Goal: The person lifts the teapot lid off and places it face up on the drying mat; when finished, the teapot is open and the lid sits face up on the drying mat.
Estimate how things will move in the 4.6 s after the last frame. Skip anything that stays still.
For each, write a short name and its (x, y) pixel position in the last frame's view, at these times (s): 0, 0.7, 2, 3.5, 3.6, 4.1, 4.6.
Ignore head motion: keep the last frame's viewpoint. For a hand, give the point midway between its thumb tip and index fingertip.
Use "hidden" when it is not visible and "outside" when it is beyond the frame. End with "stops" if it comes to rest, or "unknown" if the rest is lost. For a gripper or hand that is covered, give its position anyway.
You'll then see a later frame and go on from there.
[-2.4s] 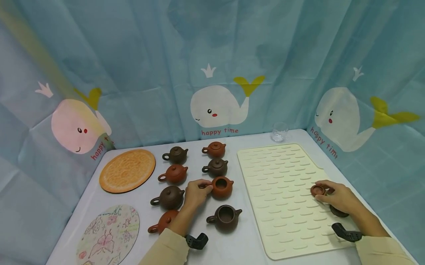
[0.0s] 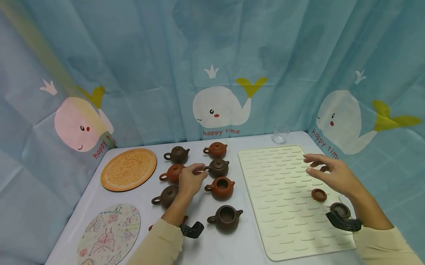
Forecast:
left hand: (202, 169) (200, 164) (201, 160) (206, 168) stops
right hand: (304, 164) (286, 160) (248, 155) (227, 156) (225, 156) (219, 157) (214, 159)

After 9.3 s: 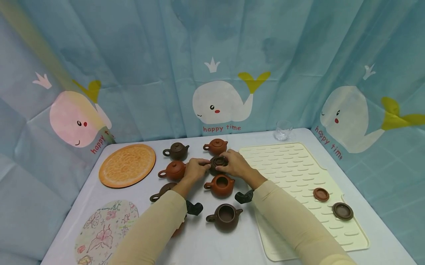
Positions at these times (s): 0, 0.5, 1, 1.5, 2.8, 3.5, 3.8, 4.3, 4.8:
dark brown teapot lid: (221, 161) (223, 157) (228, 156) (235, 154) (272, 158) (293, 157) (300, 158) (309, 161) (308, 166)
right hand: (213, 164) (215, 159) (221, 157) (229, 156) (268, 160) (289, 157) (296, 159) (305, 162) (304, 167)

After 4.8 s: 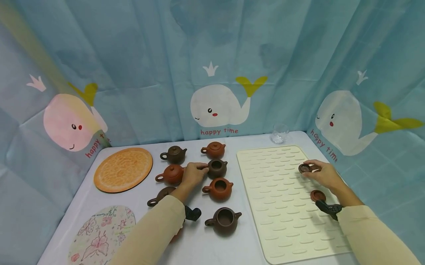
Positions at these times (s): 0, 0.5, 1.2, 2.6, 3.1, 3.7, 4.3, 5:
left hand: (204, 168) (204, 168) (204, 168) (204, 168) (203, 164) (199, 154) (198, 149) (202, 147)
right hand: (301, 169) (300, 174) (300, 176) (304, 166) (302, 162) (296, 157) (288, 153) (274, 150)

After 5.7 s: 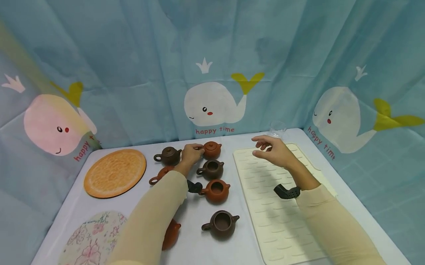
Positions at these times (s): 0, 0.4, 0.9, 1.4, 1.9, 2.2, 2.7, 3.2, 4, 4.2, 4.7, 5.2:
right hand: (250, 147) (239, 144) (225, 138) (215, 138) (209, 142) (206, 143) (204, 144) (205, 145) (206, 144) (207, 144) (206, 140) (206, 145)

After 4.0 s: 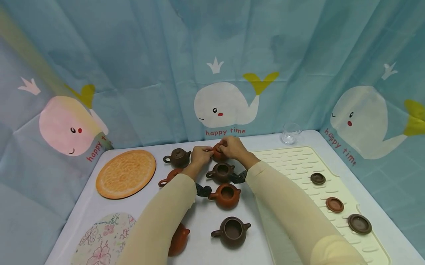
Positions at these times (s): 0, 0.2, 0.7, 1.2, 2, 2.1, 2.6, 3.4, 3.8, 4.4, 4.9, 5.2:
red clay teapot lid: (219, 147) (220, 147) (221, 144) (224, 144) (228, 145) (228, 145) (232, 142) (238, 144) (244, 144) (259, 140) (276, 140) (289, 141)
right hand: (216, 147) (217, 146) (216, 142) (216, 147) (219, 145) (220, 145) (223, 143) (230, 144) (238, 143) (253, 139) (271, 138) (285, 140)

